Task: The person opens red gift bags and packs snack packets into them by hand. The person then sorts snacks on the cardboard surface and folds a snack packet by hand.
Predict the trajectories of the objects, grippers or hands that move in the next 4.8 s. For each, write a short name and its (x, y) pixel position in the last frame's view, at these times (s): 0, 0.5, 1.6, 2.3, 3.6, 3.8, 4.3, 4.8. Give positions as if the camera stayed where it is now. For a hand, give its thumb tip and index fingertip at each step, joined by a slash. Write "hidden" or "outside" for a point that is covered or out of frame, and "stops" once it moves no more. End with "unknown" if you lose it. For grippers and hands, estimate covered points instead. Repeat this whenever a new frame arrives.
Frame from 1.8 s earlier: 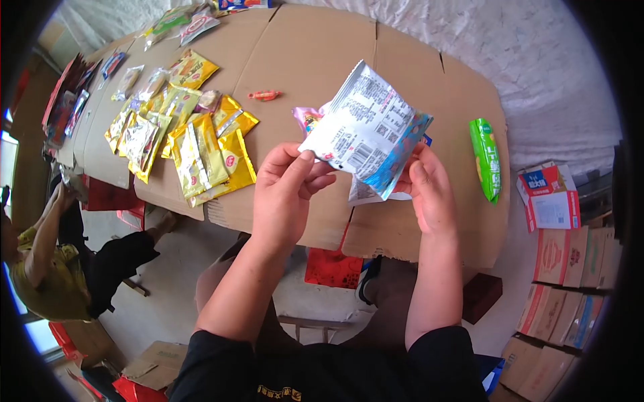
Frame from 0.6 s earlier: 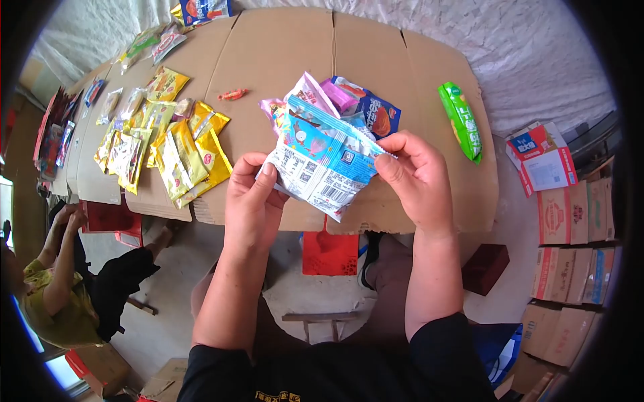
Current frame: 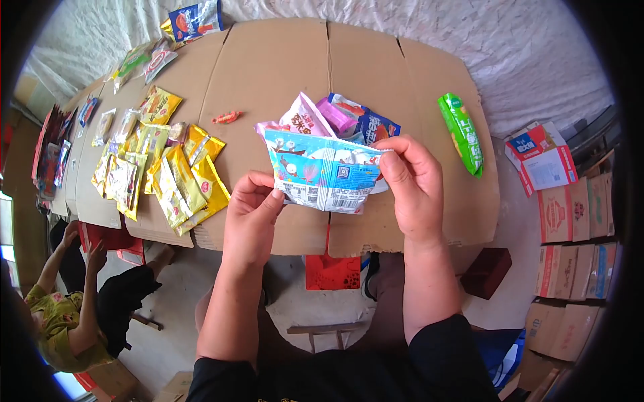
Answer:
white and blue shrimp flakes packet: (324, 171) (330, 167) (322, 158) (322, 177) (325, 224) (325, 228) (291, 192) (293, 175)
left hand: (281, 190)/(277, 183) (291, 184)/(284, 180) (285, 165)/(281, 154) (282, 177)/(278, 176) (273, 208)/(275, 213) (273, 207)/(277, 212) (237, 177)/(240, 180) (243, 156)/(248, 162)
right hand: (385, 154)/(374, 151) (393, 141)/(381, 149) (378, 123)/(367, 132) (378, 129)/(368, 134) (366, 198)/(368, 205) (368, 192)/(369, 209) (322, 197)/(319, 167) (318, 180)/(314, 151)

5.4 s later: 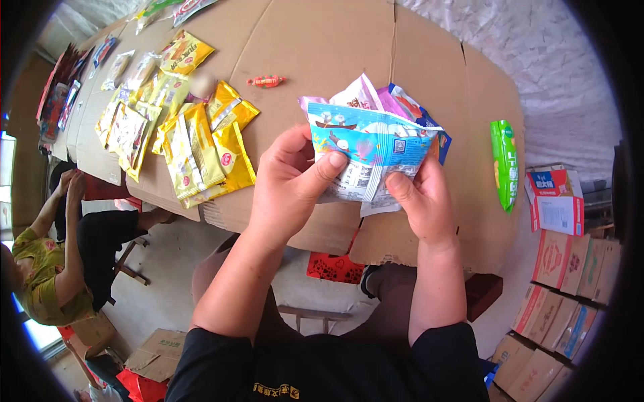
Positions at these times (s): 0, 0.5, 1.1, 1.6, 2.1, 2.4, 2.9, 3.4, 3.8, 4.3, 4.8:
white and blue shrimp flakes packet: (369, 151) (374, 176) (387, 227) (395, 239) (389, 229) (388, 243) (399, 194) (399, 192) (431, 228) (418, 249) (414, 247)
left hand: (344, 155)/(340, 130) (335, 177)/(343, 150) (356, 223)/(368, 199) (358, 236)/(367, 208) (355, 228)/(356, 208) (367, 222)/(371, 212) (369, 182)/(353, 184) (360, 176)/(350, 183) (355, 188)/(368, 173) (376, 247)/(383, 229) (374, 253)/(379, 224)
right hand: (392, 176)/(388, 137) (403, 197)/(395, 153) (431, 212)/(423, 208) (446, 221)/(437, 220) (438, 202)/(431, 199) (401, 208)/(403, 197) (427, 153)/(422, 158) (438, 152)/(430, 156) (456, 219)/(457, 231) (478, 218)/(470, 234) (471, 209)/(467, 222)

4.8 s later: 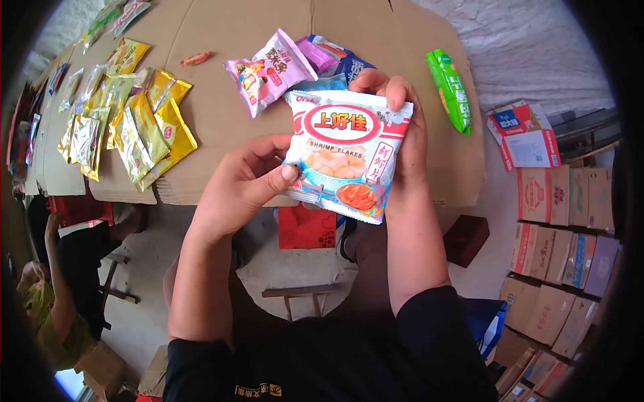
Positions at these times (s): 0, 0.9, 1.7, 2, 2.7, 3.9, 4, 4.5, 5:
white and blue shrimp flakes packet: (344, 153) (342, 127) (343, 108) (344, 108) (345, 93) (345, 106) (344, 109) (350, 130) (327, 147)
left hand: (298, 164)/(306, 144) (295, 145)/(300, 117) (302, 136)/(307, 102) (302, 146)/(307, 103) (294, 142)/(293, 94) (289, 148)/(294, 118) (288, 150)/(295, 120) (285, 151)/(295, 129) (269, 147)/(282, 136)
right hand: (393, 98)/(395, 115) (384, 73)/(385, 83) (381, 64)/(378, 71) (383, 64)/(379, 69) (419, 59)/(368, 45) (441, 75)/(384, 55) (448, 77)/(386, 55) (453, 83)/(397, 62) (355, 104)/(354, 97)

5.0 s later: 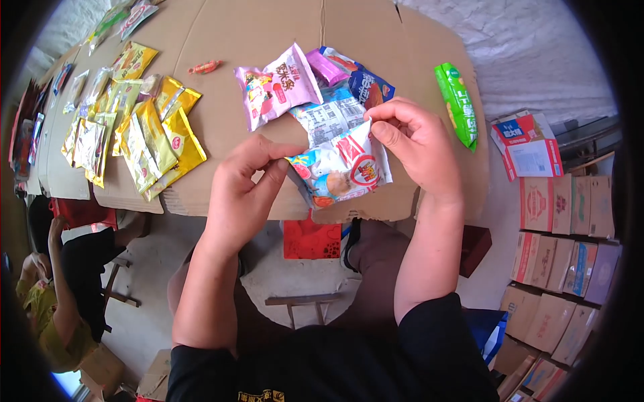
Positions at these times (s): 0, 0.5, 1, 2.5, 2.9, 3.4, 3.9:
white and blue shrimp flakes packet: (340, 167) (340, 156) (326, 154) (274, 129) (283, 139) (299, 166) (297, 175)
left hand: (282, 165)/(295, 154) (279, 156)/(280, 149) (271, 140)/(271, 136) (215, 111)/(235, 120) (263, 123)/(257, 114) (279, 158)/(271, 143) (272, 158)/(266, 143)
right hand: (369, 125)/(368, 117) (382, 106)/(383, 113) (372, 100)/(368, 107) (312, 94)/(307, 78) (301, 121)/(298, 99) (311, 154)/(308, 137) (307, 166)/(303, 139)

